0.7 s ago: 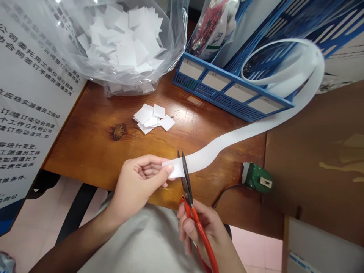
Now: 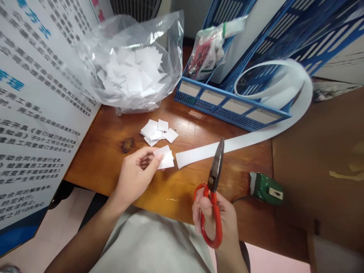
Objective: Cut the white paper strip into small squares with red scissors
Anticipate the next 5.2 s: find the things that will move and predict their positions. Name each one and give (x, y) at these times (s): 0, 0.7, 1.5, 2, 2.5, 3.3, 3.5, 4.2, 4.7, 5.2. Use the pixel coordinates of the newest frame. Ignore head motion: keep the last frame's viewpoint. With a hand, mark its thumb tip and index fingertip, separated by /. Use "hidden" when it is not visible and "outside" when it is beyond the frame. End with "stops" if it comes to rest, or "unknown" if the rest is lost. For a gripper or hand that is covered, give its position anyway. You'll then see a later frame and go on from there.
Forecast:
red-handled scissors: (212, 193) (211, 187) (212, 185) (218, 185) (232, 187) (225, 186) (225, 186) (232, 212) (197, 215) (197, 214)
long white paper strip: (279, 129) (279, 129) (279, 129) (285, 122) (286, 120) (285, 129) (285, 129) (284, 126) stops
white paper template square: (164, 157) (148, 129) (160, 152) (172, 164) (183, 179) (186, 173) (186, 173) (172, 169) (176, 176) (178, 177)
small white paper square: (167, 162) (153, 134) hidden hidden hidden hidden hidden hidden hidden hidden
left hand: (163, 155)/(164, 155) (154, 121)/(145, 122) (166, 149)/(162, 151) (179, 161)/(177, 162) (186, 176)/(185, 180) (187, 173)/(183, 167) (186, 173)/(183, 167) (174, 166)/(175, 166) (178, 172)/(179, 173) (180, 174)/(180, 174)
right hand: (197, 192)/(197, 205) (202, 186)/(195, 192) (202, 185)/(195, 192) (202, 179)/(198, 187) (202, 173)/(210, 188) (193, 173)/(205, 185) (194, 173)/(206, 185) (204, 221)/(212, 211) (190, 242)/(185, 224) (189, 236)/(183, 225)

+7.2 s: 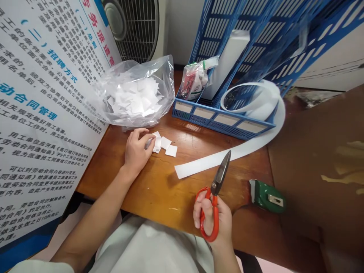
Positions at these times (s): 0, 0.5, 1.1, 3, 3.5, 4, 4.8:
red-handled scissors: (213, 194) (215, 193) (211, 208) (192, 192) stops
long white paper strip: (268, 136) (268, 136) (258, 135) outside (274, 135) (236, 148) (233, 156)
white paper template square: (153, 142) (176, 163) (163, 158) (176, 165) (158, 169) (168, 183) (172, 180)
left hand: (154, 138)/(156, 137) (173, 155)/(172, 158) (164, 154)/(164, 156) (177, 160)/(179, 163) (158, 164)/(160, 166) (167, 173)/(167, 178) (175, 179)/(175, 179)
right hand: (202, 194)/(200, 203) (202, 194)/(198, 200) (210, 216)/(207, 211) unknown

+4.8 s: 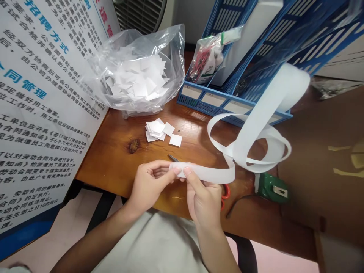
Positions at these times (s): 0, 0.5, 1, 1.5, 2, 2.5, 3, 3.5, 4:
red-handled scissors: (205, 180) (205, 180) (205, 180) (201, 183) (210, 197) (202, 202) (191, 208) stops
long white paper strip: (243, 146) (243, 147) (244, 146) (246, 140) (242, 136) (240, 139) stops
white paper template square: (178, 170) (179, 171) (178, 173) (168, 164) (162, 161) (172, 170) (171, 175) stops
left hand: (182, 169)/(181, 169) (185, 170)/(186, 166) (183, 170)/(184, 175) (169, 161)/(172, 161) (164, 157)/(168, 158) (173, 165)/(178, 165) (173, 171)/(178, 168) stops
right hand: (187, 167)/(189, 167) (183, 168)/(187, 174) (180, 168)/(182, 173) (213, 194)/(204, 180) (205, 209)/(207, 200) unknown

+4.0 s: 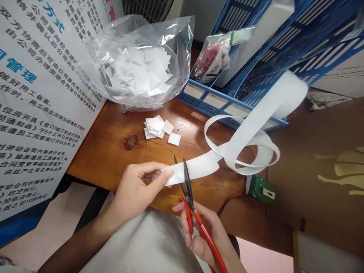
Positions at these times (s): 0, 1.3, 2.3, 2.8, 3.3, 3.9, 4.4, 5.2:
red-handled scissors: (191, 209) (190, 209) (189, 200) (187, 207) (222, 202) (216, 198) (218, 189) (222, 189)
long white paper strip: (239, 143) (238, 144) (242, 140) (242, 140) (241, 141) (245, 138) (239, 141) (238, 142)
white paper template square: (172, 175) (172, 175) (158, 141) (152, 122) (176, 194) (170, 187) (174, 178) (180, 173)
small white paper square: hidden hidden (159, 145) (156, 123) stops
left hand: (173, 171)/(179, 167) (174, 170)/(177, 178) (157, 139)/(157, 136) (154, 117)/(155, 117) (177, 188)/(176, 195) (175, 181)/(170, 191) (175, 175)/(173, 181) (184, 174)/(181, 173)
right hand: (194, 242)/(176, 210) (182, 217)/(177, 217) (173, 203)/(183, 210) (171, 216)/(180, 215) (212, 208)/(197, 205) (194, 190)/(194, 198) (188, 172)/(196, 187) (187, 172)/(197, 186)

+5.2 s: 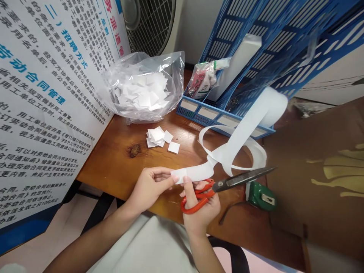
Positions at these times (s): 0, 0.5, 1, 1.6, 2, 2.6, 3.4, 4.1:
red-handled scissors: (215, 189) (211, 190) (200, 226) (191, 212) (189, 211) (188, 213) (205, 194) (209, 193)
white paper template square: (179, 177) (173, 171) (171, 175) (173, 177) (172, 176) (170, 175) (156, 134) (163, 135)
left hand: (182, 177)/(180, 177) (175, 171)/(175, 171) (173, 175)/(173, 176) (175, 176)/(174, 182) (174, 176)/(174, 180) (173, 175)/(172, 179) (157, 133)/(158, 131) (163, 135)/(167, 132)
right hand: (185, 176)/(196, 190) (190, 187)/(197, 193) (190, 240)/(188, 234) (181, 224)/(178, 222) (179, 217)/(180, 227) (173, 217)/(181, 230) (194, 193)/(192, 201) (199, 190)/(195, 200)

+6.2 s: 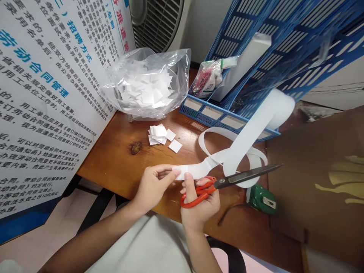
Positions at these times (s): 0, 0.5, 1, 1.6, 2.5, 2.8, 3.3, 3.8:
red-handled scissors: (216, 186) (215, 187) (202, 196) (186, 207) (186, 208) (185, 207) (185, 209) (203, 195)
long white paper strip: (237, 153) (237, 150) (231, 151) (232, 153) (231, 153) (231, 153) (229, 149) (229, 149)
white paper template square: (180, 173) (174, 166) (171, 168) (173, 170) (173, 170) (172, 169) (171, 168) (159, 135)
small white paper square: hidden hidden hidden hidden hidden hidden (173, 170) (162, 138)
left hand: (182, 170)/(182, 175) (174, 163)/(177, 165) (171, 164)/(175, 165) (172, 168)/(174, 167) (172, 167)/(173, 167) (172, 166)/(173, 166) (171, 166)/(172, 166) (159, 135)/(159, 136)
right hand: (187, 172)/(197, 185) (192, 182)/(199, 189) unknown

